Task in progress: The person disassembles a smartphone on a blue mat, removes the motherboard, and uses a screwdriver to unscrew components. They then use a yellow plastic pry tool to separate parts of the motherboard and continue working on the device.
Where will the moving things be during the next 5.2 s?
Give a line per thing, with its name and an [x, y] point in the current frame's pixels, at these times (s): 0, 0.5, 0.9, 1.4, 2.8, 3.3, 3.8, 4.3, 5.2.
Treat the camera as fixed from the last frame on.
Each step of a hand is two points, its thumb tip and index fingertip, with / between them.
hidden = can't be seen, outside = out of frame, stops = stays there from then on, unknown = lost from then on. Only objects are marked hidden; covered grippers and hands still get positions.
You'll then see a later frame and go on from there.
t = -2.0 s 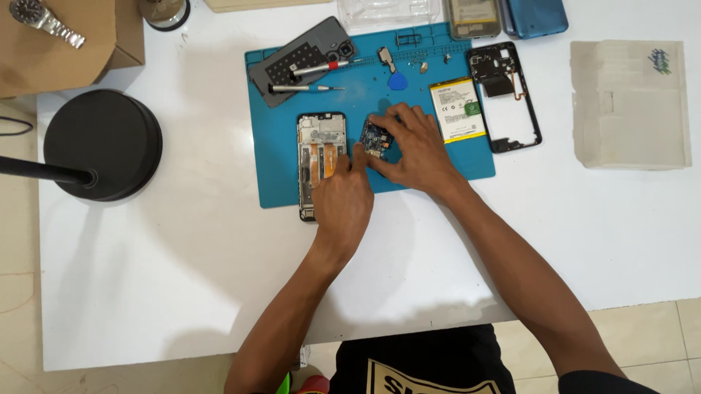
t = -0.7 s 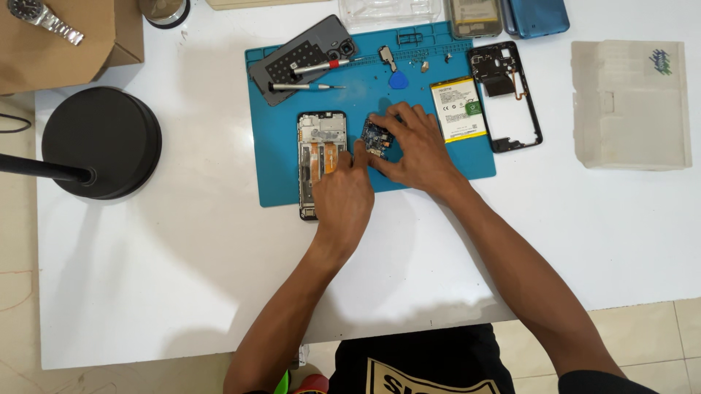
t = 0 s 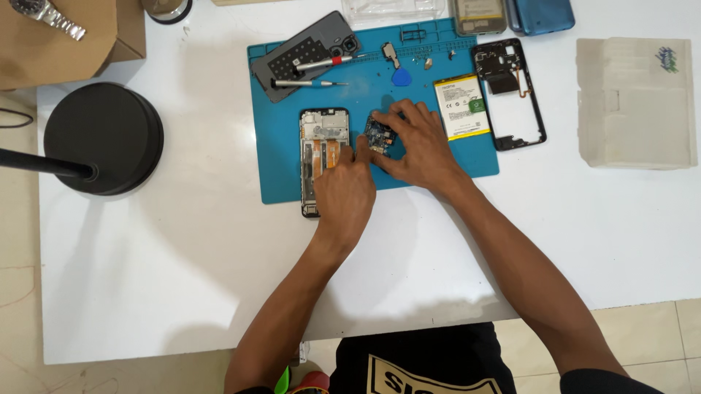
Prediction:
left hand: [357, 163]/[358, 136] [359, 166]/[358, 140] [358, 164]/[358, 137] [363, 155]/[357, 137] [351, 155]/[349, 139] [352, 162]/[348, 149] [355, 168]/[352, 155] [350, 177]/[350, 152] [353, 173]/[355, 147]
right hand: [373, 159]/[376, 116] [375, 160]/[377, 119] [375, 161]/[376, 118] [370, 160]/[377, 117] [386, 127]/[386, 98] [362, 163]/[367, 110] [363, 164]/[367, 118] [364, 162]/[367, 121] [370, 159]/[368, 120]

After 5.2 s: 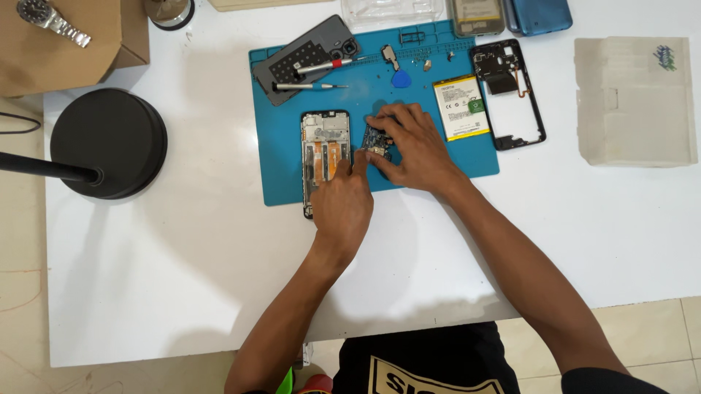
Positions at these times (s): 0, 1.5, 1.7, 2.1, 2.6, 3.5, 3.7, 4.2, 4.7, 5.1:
left hand: [354, 175]/[356, 149] [355, 173]/[358, 147] [355, 172]/[358, 145] [357, 171]/[360, 146] [360, 170]/[362, 143] [363, 167]/[362, 140] [360, 170]/[360, 142] [364, 168]/[364, 140] [363, 165]/[365, 139] [362, 160]/[361, 140]

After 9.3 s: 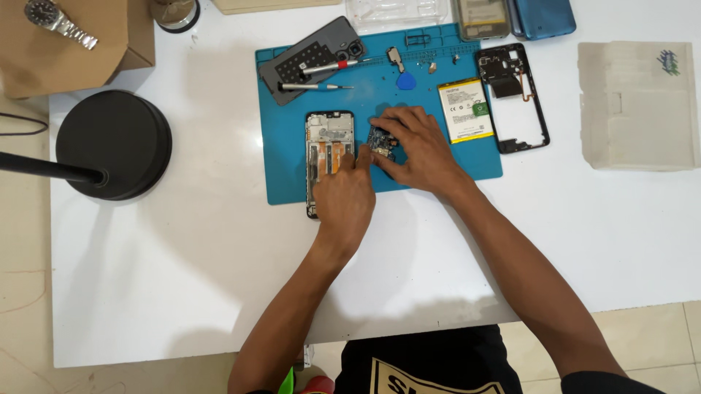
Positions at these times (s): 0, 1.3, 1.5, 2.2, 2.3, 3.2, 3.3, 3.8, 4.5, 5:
left hand: [357, 171]/[361, 144] [360, 166]/[363, 142] [359, 165]/[362, 142] [367, 152]/[375, 127] [369, 155]/[375, 129] [360, 162]/[360, 147] [361, 164]/[360, 150] [361, 171]/[361, 151] stops
right hand: [376, 161]/[373, 123] [378, 160]/[375, 122] [378, 161]/[373, 122] [394, 120]/[389, 112] [389, 121]/[385, 116] [386, 128]/[377, 103] [375, 156]/[373, 113] [371, 168]/[372, 115] stops

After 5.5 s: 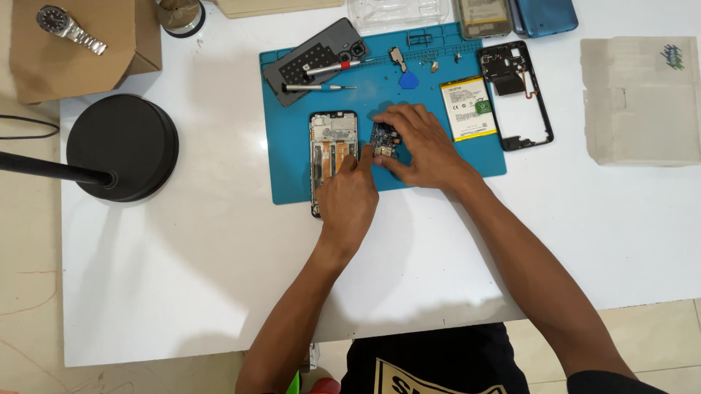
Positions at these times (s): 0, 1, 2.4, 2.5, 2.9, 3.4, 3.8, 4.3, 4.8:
right hand: [377, 166]/[375, 120] [376, 166]/[377, 120] [377, 170]/[375, 123] [377, 169]/[376, 124] [379, 168]/[376, 133] [375, 165]/[378, 132] [376, 168]/[373, 139] stops

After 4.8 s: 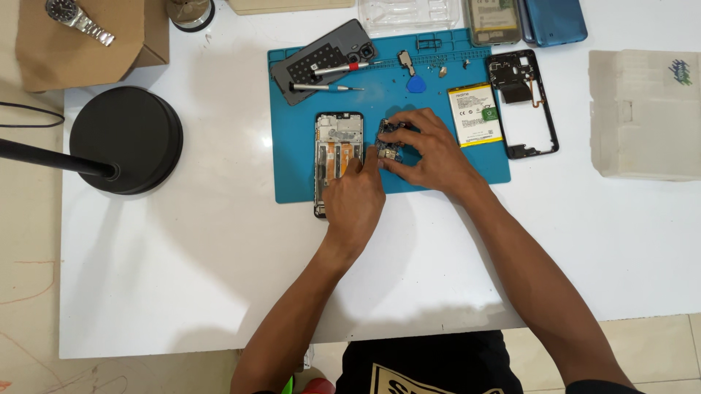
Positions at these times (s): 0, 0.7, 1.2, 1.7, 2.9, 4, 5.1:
thin screwdriver with yellow collar: hidden [357, 145] [363, 140] [365, 141] [341, 139] hidden hidden
left hand: [373, 165]/[370, 146] [374, 160]/[355, 125] [384, 158]/[362, 119] [387, 157]/[365, 119] [353, 139]/[344, 124] [374, 161]/[369, 153] [369, 168]/[367, 148]
right hand: [385, 168]/[382, 141] [385, 169]/[374, 155] [385, 170]/[386, 158] [385, 173]/[388, 161] [392, 165]/[401, 119] [383, 169]/[382, 124] [383, 165]/[383, 126]

